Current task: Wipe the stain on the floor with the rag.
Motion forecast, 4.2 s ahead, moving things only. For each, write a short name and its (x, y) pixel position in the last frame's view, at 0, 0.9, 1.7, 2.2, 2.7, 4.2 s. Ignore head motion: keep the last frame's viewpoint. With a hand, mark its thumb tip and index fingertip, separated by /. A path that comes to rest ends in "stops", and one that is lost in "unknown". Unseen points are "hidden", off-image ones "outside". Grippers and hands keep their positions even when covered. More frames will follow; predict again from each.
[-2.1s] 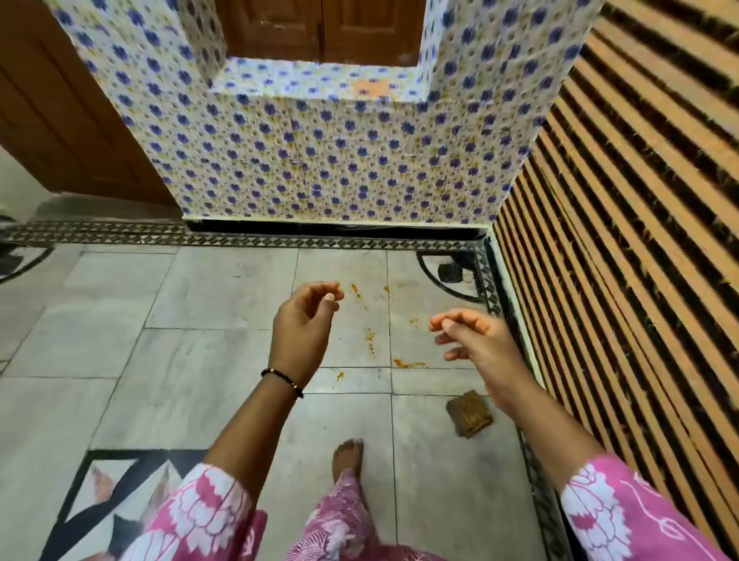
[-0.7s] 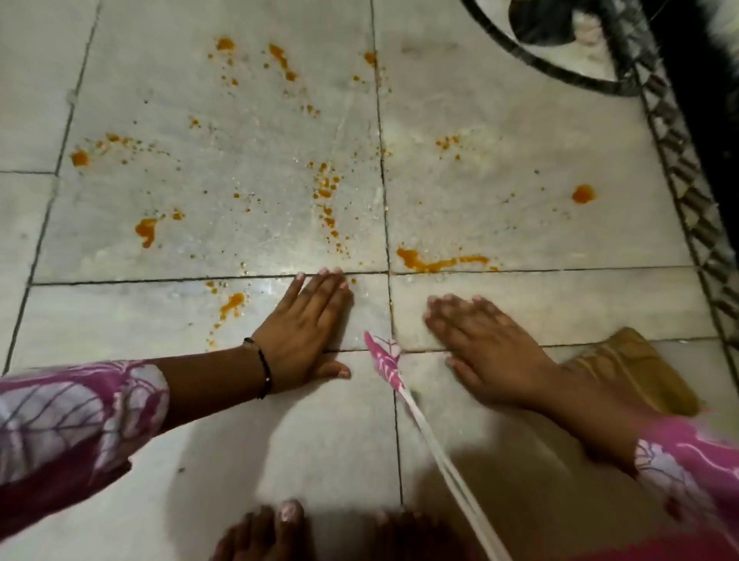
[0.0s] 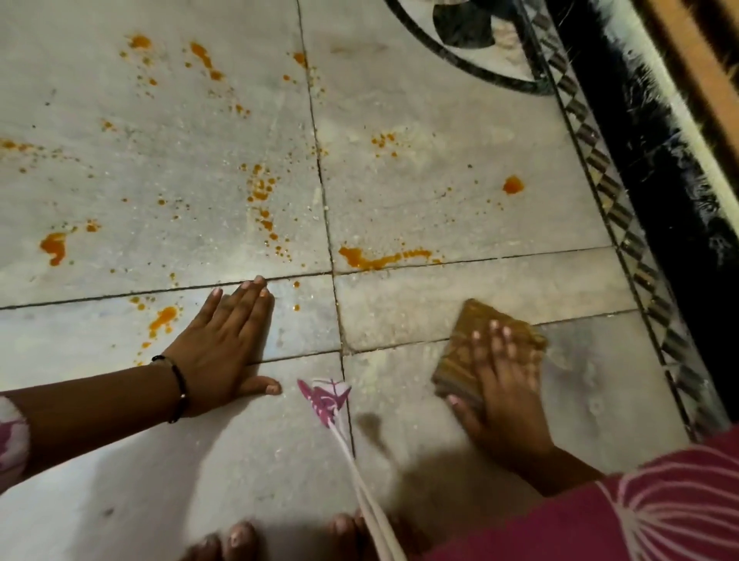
folded brown rag: (487, 356) (363, 328) (358, 285) (383, 287) (390, 262) (153, 402)
left hand: (287, 367)/(253, 297) (270, 369)/(229, 307) (270, 391)/(257, 299) (314, 389)/(319, 286) (312, 389)/(322, 291) (34, 363)/outside
right hand: (446, 387)/(474, 336) (329, 388)/(332, 317) (343, 329)/(333, 268) (359, 329)/(357, 270) (359, 298)/(363, 242) (181, 446)/(106, 422)

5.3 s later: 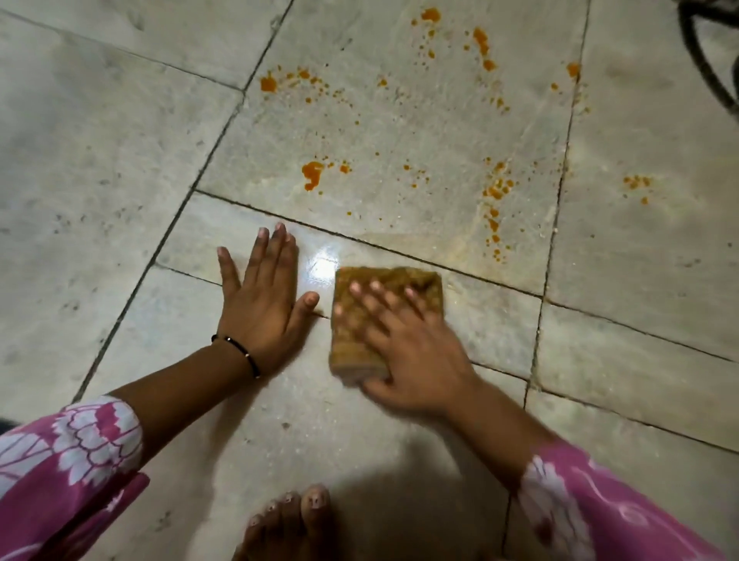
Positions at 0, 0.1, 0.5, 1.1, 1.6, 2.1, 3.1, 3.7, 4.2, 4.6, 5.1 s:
folded brown rag: (386, 322) (398, 271) (437, 344) (559, 311) (533, 350) (513, 337) (489, 251) (520, 260) (504, 255) (530, 300) (449, 324)
left hand: (319, 288)/(291, 238) (322, 294)/(295, 242) (356, 311)/(337, 246) (348, 315)/(334, 257) (405, 352)/(406, 288) (397, 364)/(405, 296) (396, 364)/(404, 297) (397, 365)/(405, 297) (396, 365)/(404, 297) (395, 362)/(403, 297) (317, 304)/(305, 248)
right hand: (361, 377)/(346, 305) (369, 319)/(368, 246) (385, 378)/(410, 315) (501, 312)/(544, 277) (480, 375)/(511, 320) (474, 371)/(488, 311) (438, 268)/(470, 226) (468, 281)/(501, 238) (449, 265)/(476, 222) (471, 302)/(512, 261) (415, 335)/(439, 290)

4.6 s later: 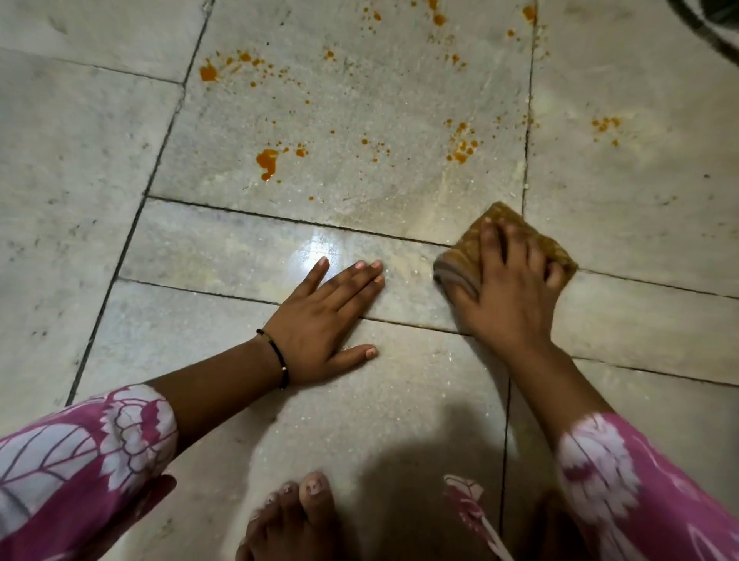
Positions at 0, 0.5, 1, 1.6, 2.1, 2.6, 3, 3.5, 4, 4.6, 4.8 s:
folded brown rag: (505, 263) (424, 298) (356, 276) (389, 293) (403, 255) (486, 230) (537, 306) (504, 351) (456, 306) (473, 277) (526, 290)
left hand: (376, 344)/(377, 277) (289, 297)/(270, 242) (289, 295)/(271, 238) (289, 294)/(272, 239) (290, 294)/(273, 238) (360, 317)/(354, 252) stops
right hand: (445, 273)/(483, 225) (390, 314)/(412, 265) (329, 292)/(331, 229) (369, 298)/(367, 247) (371, 255)/(377, 206) (451, 219)/(479, 178) (495, 298)/(531, 252) (451, 355)/(476, 296) (411, 325)/(415, 267) (431, 312)/(424, 251) (512, 326)/(481, 266)

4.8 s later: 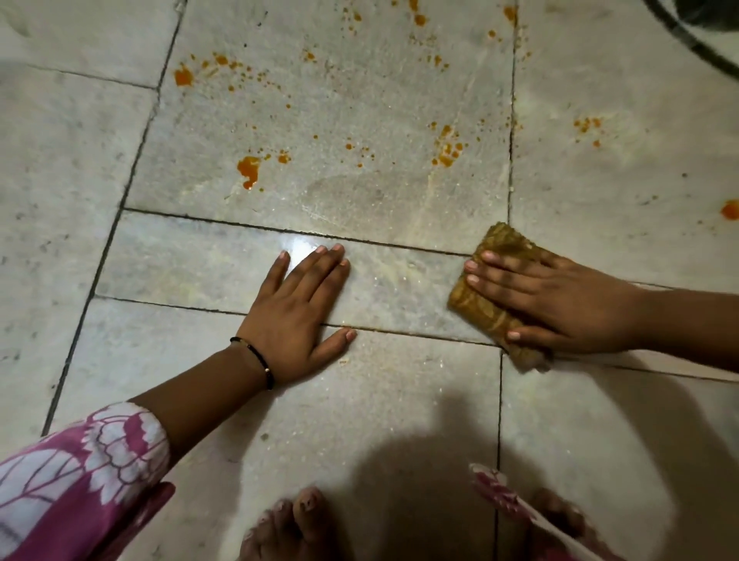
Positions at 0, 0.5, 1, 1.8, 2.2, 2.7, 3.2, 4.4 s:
folded brown rag: (514, 294) (516, 284) (596, 225) (576, 211) (691, 279) (651, 284) (688, 183) (732, 181)
left hand: (352, 329)/(342, 264) (358, 303)/(376, 243) (547, 228)/(498, 181) (515, 258)/(489, 214) (578, 263)/(558, 217) stops
right hand: (501, 329)/(469, 270) (490, 331)/(466, 265) (531, 239)/(540, 188) (529, 247)/(554, 177) (651, 307)/(664, 249) (614, 312)/(626, 255) (636, 190)/(648, 163) (684, 190)/(694, 154)

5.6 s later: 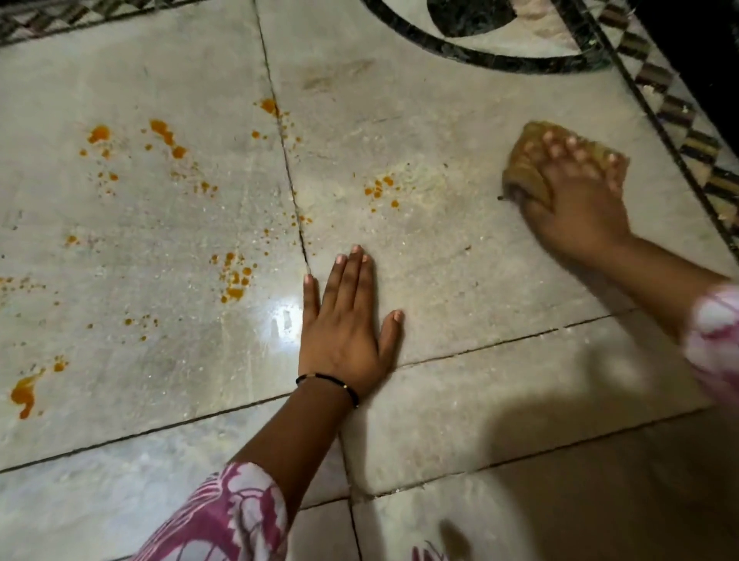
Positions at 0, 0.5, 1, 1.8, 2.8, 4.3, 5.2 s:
folded brown rag: (565, 171) (527, 190) (472, 249) (495, 183) (420, 198) (468, 217) (281, 314)
left hand: (395, 308)/(364, 254) (396, 306)/(364, 256) (395, 306)/(361, 256) (394, 306)/(345, 248) (394, 307)/(355, 256) (394, 306)/(351, 251) (293, 384)/(222, 357)
right hand: (516, 190)/(533, 146) (502, 225)/(491, 167) (465, 296)/(433, 237) (465, 215)/(460, 159) (396, 241)/(386, 194) (465, 262)/(430, 208) (295, 361)/(237, 336)

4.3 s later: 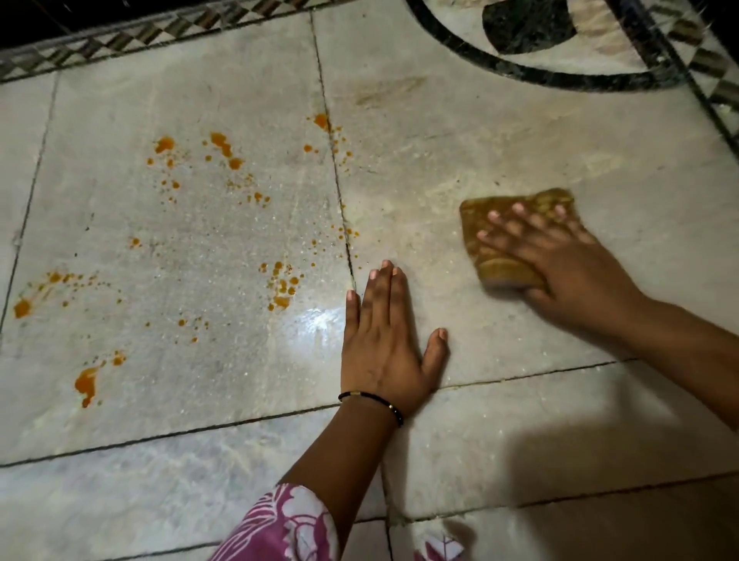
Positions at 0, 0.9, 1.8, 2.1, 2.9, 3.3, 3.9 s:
folded brown rag: (521, 239) (324, 327) (327, 345) (263, 364) (346, 226) (321, 323) (307, 340)
left hand: (439, 327)/(397, 267) (333, 398)/(265, 365) (221, 457)/(249, 371) (216, 460)/(237, 373) (209, 456)/(218, 378) stops
right hand: (516, 286)/(480, 228) (336, 375)/(282, 346) (312, 382)/(292, 299) (223, 435)/(231, 340) (295, 243)/(321, 204) (313, 365)/(291, 314) (302, 386)/(278, 334)

